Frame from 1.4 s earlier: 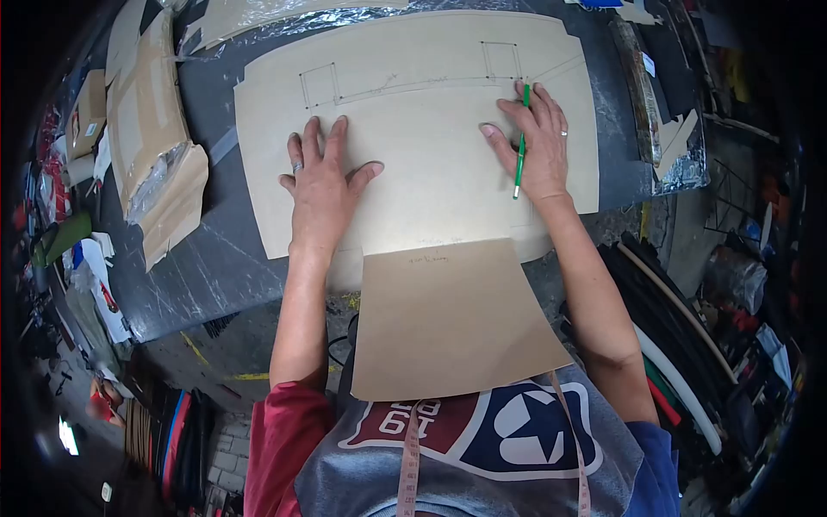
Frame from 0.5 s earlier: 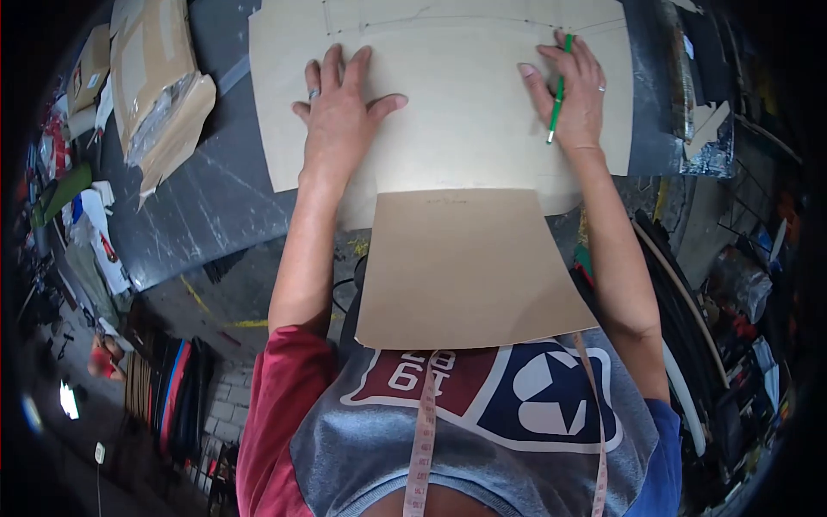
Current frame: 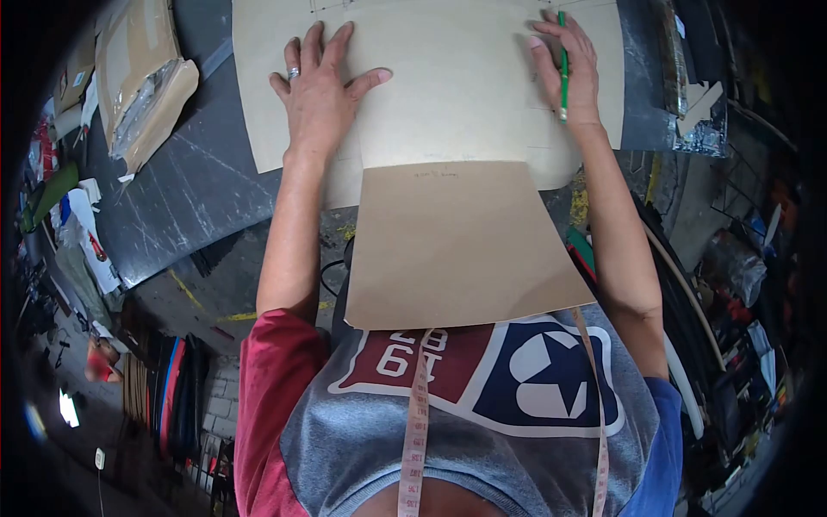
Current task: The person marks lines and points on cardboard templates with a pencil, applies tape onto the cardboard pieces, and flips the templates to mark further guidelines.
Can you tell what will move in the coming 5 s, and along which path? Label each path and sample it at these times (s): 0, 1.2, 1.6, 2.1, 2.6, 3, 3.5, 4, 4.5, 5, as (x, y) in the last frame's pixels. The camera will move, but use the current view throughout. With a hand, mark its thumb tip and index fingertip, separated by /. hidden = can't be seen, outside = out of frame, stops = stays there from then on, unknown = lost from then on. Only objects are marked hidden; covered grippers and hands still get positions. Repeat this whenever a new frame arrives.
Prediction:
green pencil: (563, 67) (588, 117) (589, 127) (572, 208) (599, 264) (629, 326) (652, 327) (728, 287) (729, 259) (588, 143)
folded cardboard template: (446, 165) (451, 68) (453, 69) (447, 161) (447, 163) (442, 173) stops
pink measuring tape: (598, 388) (598, 388) (598, 388) (598, 388) (598, 388) (577, 382) (640, 363) (750, 298) (711, 270) (559, 148)
left hand: (390, 75)/(348, 27) (338, 68)/(340, 29) (344, 68)/(341, 30) (388, 78)/(342, 29) (389, 82)/(347, 32) unknown
right hand: (533, 45)/(539, 24) (545, 106)/(534, 109) (545, 118)/(537, 118) (548, 207)/(548, 203) (583, 319)/(556, 283) (599, 385)/(561, 344) (626, 378)/(618, 338) (759, 266)/(758, 239) (719, 228)/(728, 221) (605, 148)/(583, 138)

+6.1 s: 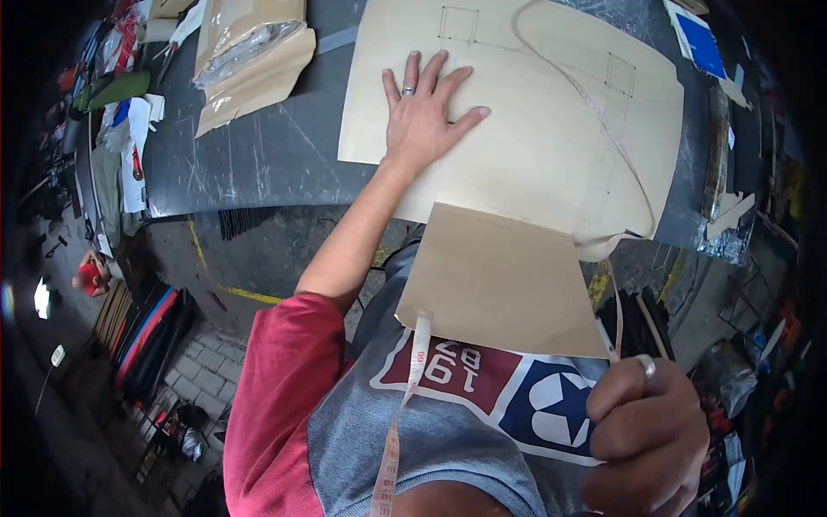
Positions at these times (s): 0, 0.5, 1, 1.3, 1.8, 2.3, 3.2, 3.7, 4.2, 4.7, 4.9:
green pencil: hidden (675, 495) (699, 468) (666, 495) (672, 501) hidden hidden (681, 481) hidden hidden hidden
pink measuring tape: (633, 174) (664, 215) (681, 220) (681, 224) (667, 213) (661, 204) (678, 200) (688, 191) (674, 180) (658, 174) (672, 173)

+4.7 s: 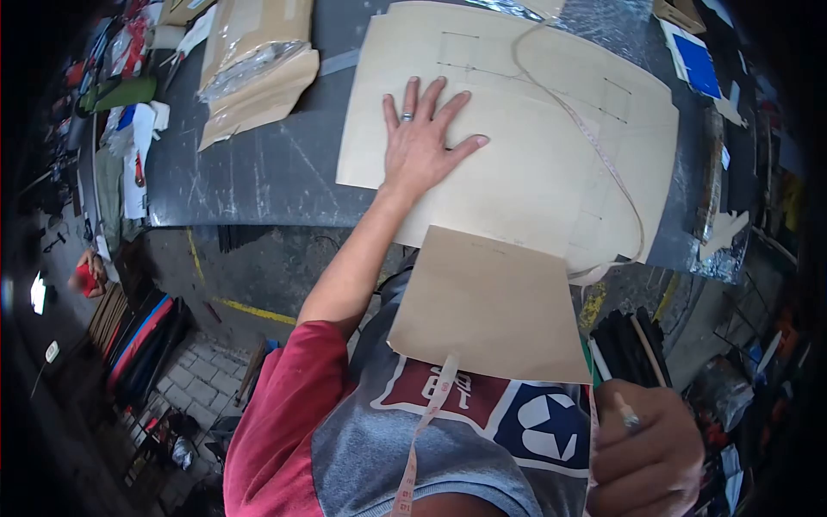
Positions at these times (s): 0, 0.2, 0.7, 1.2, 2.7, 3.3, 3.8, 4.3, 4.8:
green pencil: hidden hidden hidden (529, 53) (557, 114) (552, 121) (553, 121) (733, 330) (655, 468)
pink measuring tape: (636, 217) (650, 214) (647, 198) (643, 207) (658, 215) (658, 213) (658, 213) (627, 234) (635, 263)
right hand: outside outside outside (531, 79)/(535, 60) (556, 137)/(555, 126) stops

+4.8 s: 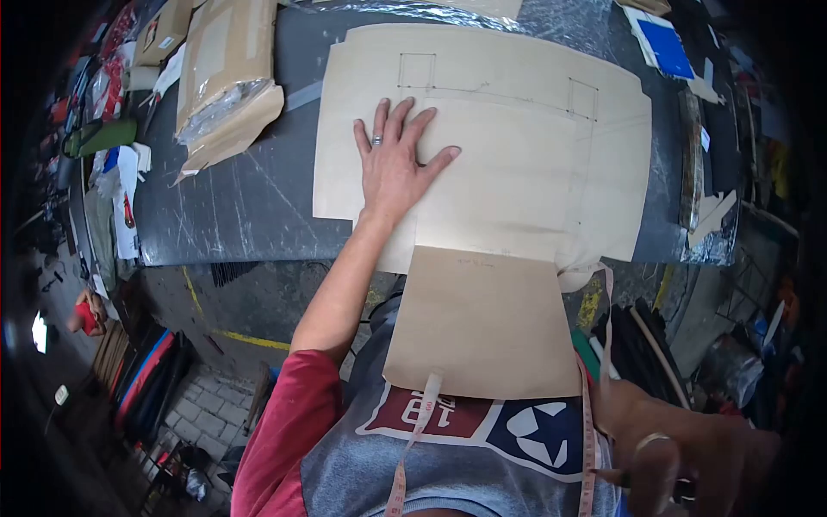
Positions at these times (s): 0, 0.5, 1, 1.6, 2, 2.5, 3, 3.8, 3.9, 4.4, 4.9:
green pencil: (640, 481) (629, 489) (633, 478) (649, 221) (624, 142) (596, 114) (596, 115) (460, 94) (454, 95) (446, 93) (445, 87)
pink measuring tape: (606, 274) (606, 276) (593, 260) (615, 242) (582, 278) (578, 243) (579, 242) (601, 163) (602, 163) (598, 157) (598, 155)
right hand: (777, 348)/(758, 366) (767, 316)/(753, 328) (754, 282)/(742, 289) (753, 281)/(744, 283) (613, 139)/(608, 137) (571, 127)/(608, 118) (572, 127)/(612, 120) (459, 106)/(464, 97) (454, 105)/(459, 98) (443, 101)/(451, 99) (442, 102)/(461, 100)

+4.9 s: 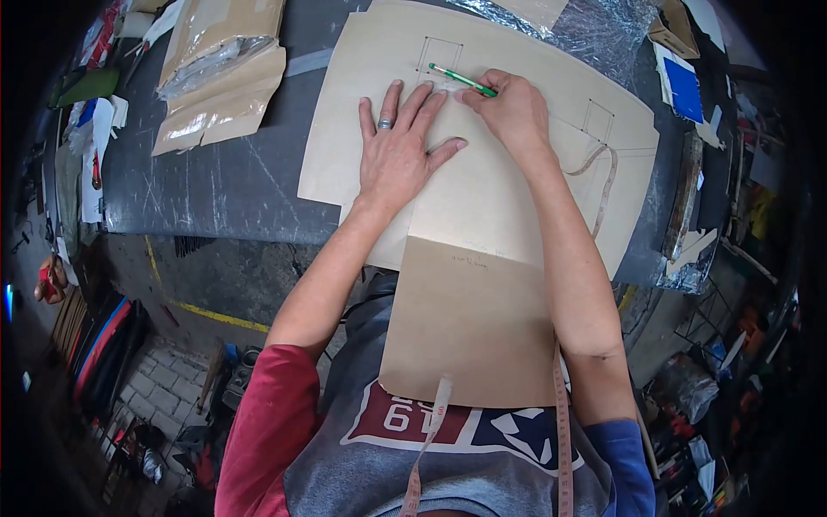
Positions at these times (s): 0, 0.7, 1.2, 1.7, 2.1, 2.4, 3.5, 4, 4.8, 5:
green pencil: (467, 81) (463, 78) (492, 109) (503, 120) (505, 121) (504, 120) (605, 199) (602, 183) stops
pink measuring tape: (609, 181) (611, 181) (618, 179) hidden hidden hidden (667, 266) (665, 255) stops
right hand: (460, 96)/(479, 98) (455, 95)/(477, 98) (459, 74)/(457, 69) (458, 94)/(470, 94) (459, 96)/(470, 97) (459, 94)/(470, 96) (598, 160)/(603, 151) (597, 150)/(600, 138) (597, 155)/(605, 139) (602, 153)/(607, 139)

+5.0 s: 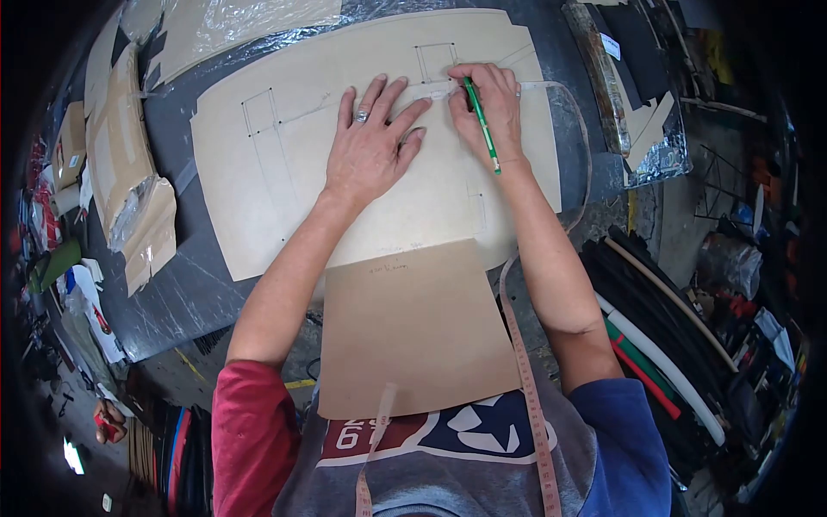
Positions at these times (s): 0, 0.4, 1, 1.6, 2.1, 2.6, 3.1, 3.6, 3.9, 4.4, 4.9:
green pencil: (482, 121) (486, 119) (485, 119) (500, 124) (499, 121) (510, 108) (497, 131) (477, 144) (472, 150) (469, 152) (463, 151)
pink measuring tape: (588, 155) (595, 157) (596, 157) (594, 155) (593, 153) (587, 139) (561, 137) stops
right hand: (461, 90)/(454, 73) (468, 89)/(459, 68) (463, 85)/(459, 70) (453, 97)/(464, 95) (451, 97)/(462, 98) (465, 74)/(465, 77) (466, 89)/(465, 81) (440, 120)/(450, 101) (437, 122)/(445, 105) (441, 120)/(439, 105) (440, 120)/(435, 102)

